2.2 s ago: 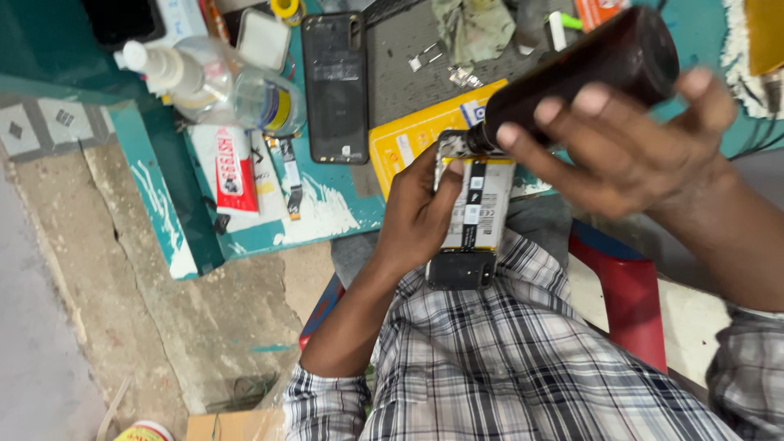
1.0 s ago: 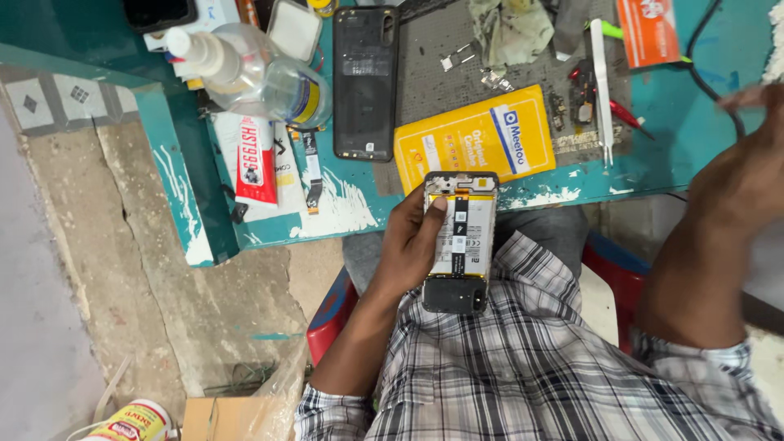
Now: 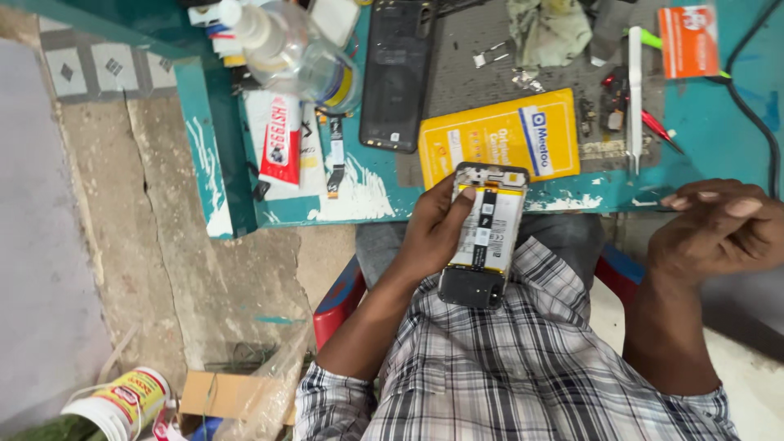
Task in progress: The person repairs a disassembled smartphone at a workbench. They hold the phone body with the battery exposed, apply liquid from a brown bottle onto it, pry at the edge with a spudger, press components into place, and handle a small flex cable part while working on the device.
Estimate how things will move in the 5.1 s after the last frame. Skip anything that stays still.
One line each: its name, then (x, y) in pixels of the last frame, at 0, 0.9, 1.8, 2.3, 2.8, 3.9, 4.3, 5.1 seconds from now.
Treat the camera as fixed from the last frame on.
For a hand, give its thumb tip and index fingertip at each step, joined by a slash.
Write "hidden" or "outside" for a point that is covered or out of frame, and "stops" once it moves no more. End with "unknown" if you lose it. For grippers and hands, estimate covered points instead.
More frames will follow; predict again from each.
opened smartphone body with exposed battery: (483, 235) (457, 199) (438, 208) (446, 208) (453, 205) (493, 226) (486, 219) (504, 254)
green and black toothbrush: (653, 40) (653, 40) (643, 40) (670, 9) hidden (590, 185) (663, 172) (658, 104)
left hand: (472, 190)/(490, 178) (441, 152)/(453, 142) (417, 163)/(435, 151) (427, 161)/(445, 149) (436, 158)/(452, 150) (485, 190)/(499, 160) (471, 177)/(489, 151) (516, 215)/(531, 194)
right hand: (738, 204)/(722, 206) (703, 207)/(685, 207) (638, 56)/(641, 37) (694, 26)/(703, 31) (762, 4)/(744, 30) (551, 192)/(539, 161) (647, 185)/(646, 158) (557, 189)/(589, 156)

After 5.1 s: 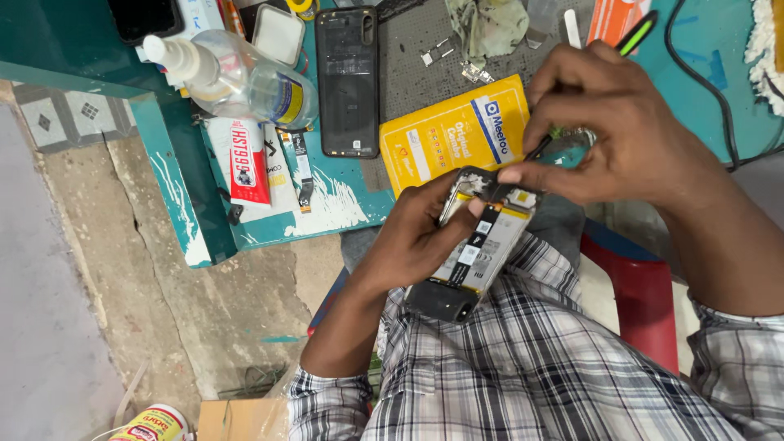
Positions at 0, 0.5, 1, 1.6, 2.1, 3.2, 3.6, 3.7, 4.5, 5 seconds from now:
opened smartphone body with exposed battery: (475, 245) (472, 221) (467, 218) (481, 248) (483, 252) (498, 232) (434, 226) (418, 231) (440, 228) (460, 225)
green and black toothbrush: (594, 80) (636, 121) (674, 85) (557, 139) (570, 154) (637, 139) (684, 71) (680, 55) (662, 38) (662, 38)
small circuit board part: (477, 74) (477, 74) (477, 74) (477, 74) (477, 74) (477, 74) (477, 74) (477, 74) (471, 77) (468, 154)
left hand: (481, 205)/(495, 183) (460, 171)/(475, 152) (456, 160)/(475, 151) (471, 177)/(497, 172) (477, 179)/(504, 176) (495, 183)/(506, 167) (421, 178)/(434, 163) (399, 184)/(412, 169) (421, 181)/(439, 169) (447, 180)/(462, 156)
right hand: (517, 175)/(541, 139) (526, 148)/(578, 136) (602, 107)/(629, 109) (522, 120)/(542, 137) (545, 124)/(566, 147) (541, 162)/(596, 136) (631, 79)/(667, 84) (646, 57)/(668, 60) (492, 87)/(498, 86) (516, 153)/(511, 140)

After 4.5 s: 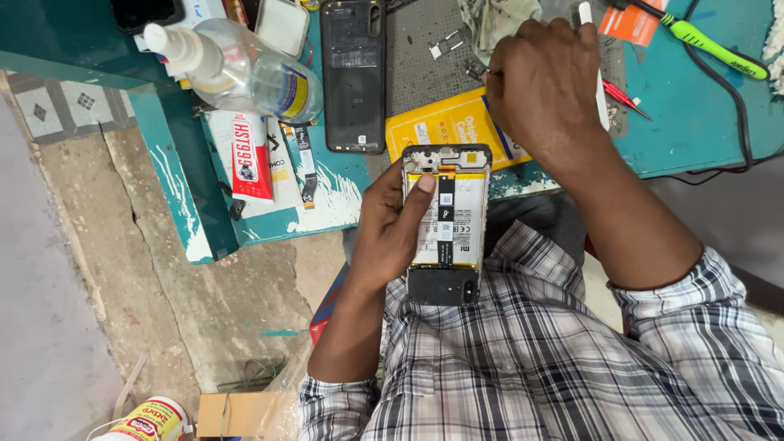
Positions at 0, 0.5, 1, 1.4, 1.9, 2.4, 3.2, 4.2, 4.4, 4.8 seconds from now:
opened smartphone body with exposed battery: (446, 225) (467, 223) (471, 232) (473, 232) (476, 231) (483, 234) (480, 241) (475, 240) stops
small circuit board part: (480, 71) (478, 153) (444, 172) (442, 171) (445, 174) (458, 179) (456, 202) (447, 208) (446, 208) (445, 201)
left hand: (428, 178)/(446, 165) (455, 177)/(470, 153) (468, 184)/(480, 168) (472, 187)/(482, 169) (460, 180)/(482, 170) (460, 193)/(482, 178) (474, 213)/(483, 194) (471, 217)/(476, 203) (471, 219)/(476, 205) (471, 210)/(474, 201)
right hand: (500, 81)/(506, 81) (528, 151)/(524, 137) (502, 171)/(486, 154) (504, 183)/(468, 171) (515, 162)/(493, 137) (503, 178)/(500, 155) (505, 204)/(516, 185) (494, 212)/(504, 197) (492, 213)/(502, 197) (491, 207)/(498, 191)

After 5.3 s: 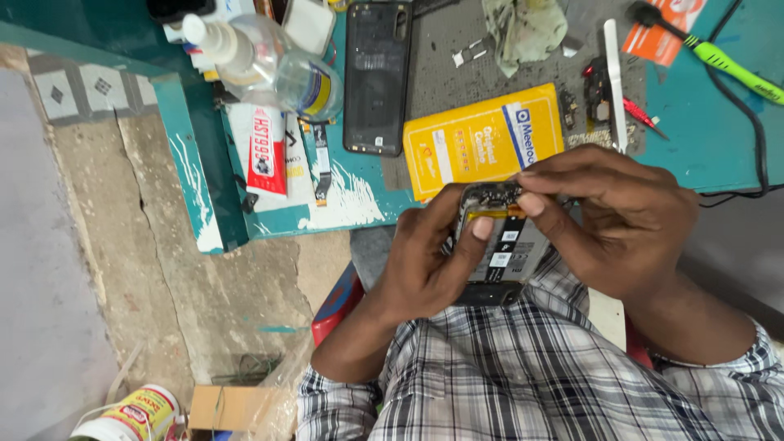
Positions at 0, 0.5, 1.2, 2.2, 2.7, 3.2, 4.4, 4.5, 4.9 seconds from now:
opened smartphone body with exposed battery: (500, 245) (517, 245) (516, 245) (423, 181) (393, 159) (427, 136) (448, 143) (443, 134) (438, 120)
small circuit board part: (495, 195) (513, 203) (506, 199) (521, 177) (476, 194) (514, 221) (524, 240) (523, 239) (529, 205)
left hand: (485, 220)/(491, 200) (509, 235)/(508, 194) (505, 229)/(509, 194) (396, 219)/(399, 131) (440, 203)/(396, 156) (479, 237)/(435, 134) (491, 227)/(473, 141) (489, 218)/(464, 141) (486, 202)/(457, 132)
right hand: (528, 193)/(532, 173) (526, 219)/(542, 178) (521, 205)/(526, 187) (505, 217)/(579, 117) (475, 243)/(546, 139) (526, 217)/(540, 215) (535, 257)/(542, 223) (534, 252)/(533, 230) (544, 236)/(518, 223)

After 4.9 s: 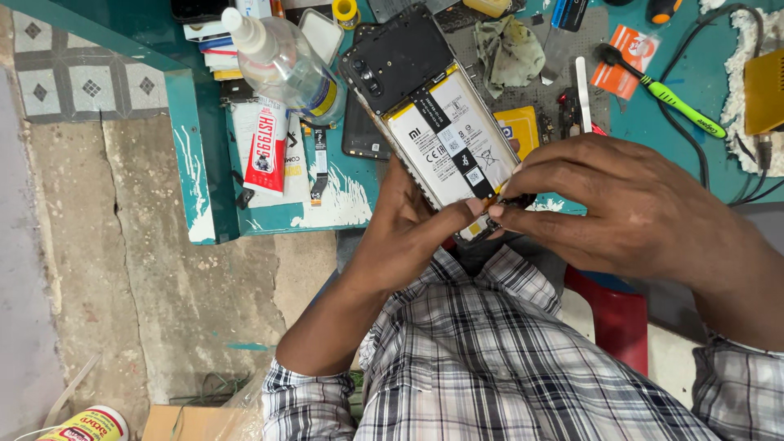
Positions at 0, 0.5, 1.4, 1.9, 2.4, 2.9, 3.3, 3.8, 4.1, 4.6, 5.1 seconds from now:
opened smartphone body with exposed battery: (434, 127) (427, 136) (415, 144) (417, 147) (415, 149) (414, 140) (419, 137) (418, 135) (398, 134) (386, 138) (389, 139)
small circuit board part: (512, 205) (563, 130) (552, 126) (557, 140) (553, 150) (527, 219) (535, 234) (533, 235) (551, 153) (541, 147) (541, 152)
left hand: (473, 203)/(449, 140) (461, 207)/(440, 139) (447, 211)/(423, 144) (447, 215)/(423, 140) (442, 220)/(418, 143) (481, 234)/(460, 159) (501, 245)/(482, 177) (501, 241)/(481, 165) (476, 214)/(456, 149) (455, 213)/(430, 146) (457, 214)/(430, 147)
right hand: (524, 233)/(503, 219) (589, 124)/(570, 125) (591, 124)/(563, 110) (602, 144)/(574, 128) (589, 165)/(567, 137) (546, 221)/(551, 221) (547, 244)/(574, 240) (546, 246)/(576, 243) (560, 176)/(572, 168) (563, 165)/(581, 150) (566, 172)/(579, 161)

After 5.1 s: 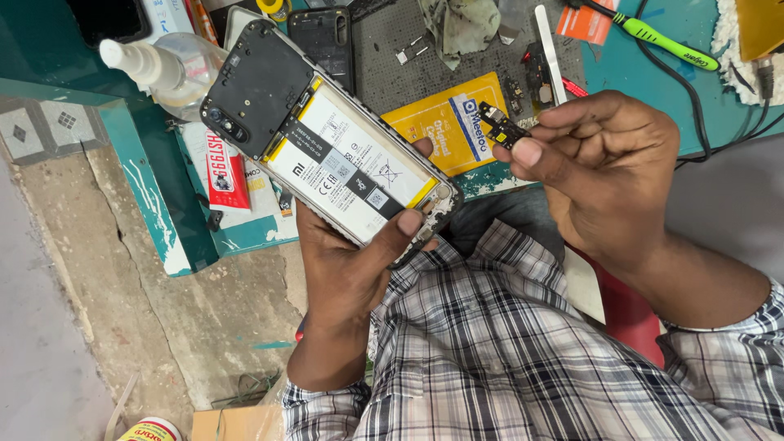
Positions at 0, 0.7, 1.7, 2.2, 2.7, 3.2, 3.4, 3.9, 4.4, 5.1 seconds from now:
opened smartphone body with exposed battery: (331, 145) (342, 139) (355, 128) (358, 131) (362, 134) (368, 120) (374, 118) (376, 132) (374, 148) (377, 142)
small circuit board part: (503, 126) (512, 218) (477, 216) (472, 199) (470, 199) (464, 162) (470, 163) (472, 180) (472, 203) (478, 207)
left hand: (418, 214)/(379, 144) (417, 209)/(392, 134) (436, 221)/(374, 134) (447, 224)/(384, 131) (456, 234)/(382, 135) (449, 202)/(395, 110) (459, 206)/(405, 112) (456, 220)/(404, 129) (462, 246)/(412, 149) (466, 242)/(403, 133)
right hand: (535, 144)/(545, 131) (535, 210)/(528, 229) (494, 209)/(490, 213) (503, 183)/(486, 192) (489, 197)/(496, 187) (480, 173)/(480, 152) (488, 163)/(489, 144) (494, 179)/(497, 159) (487, 207)/(497, 185) (492, 204)/(501, 184)

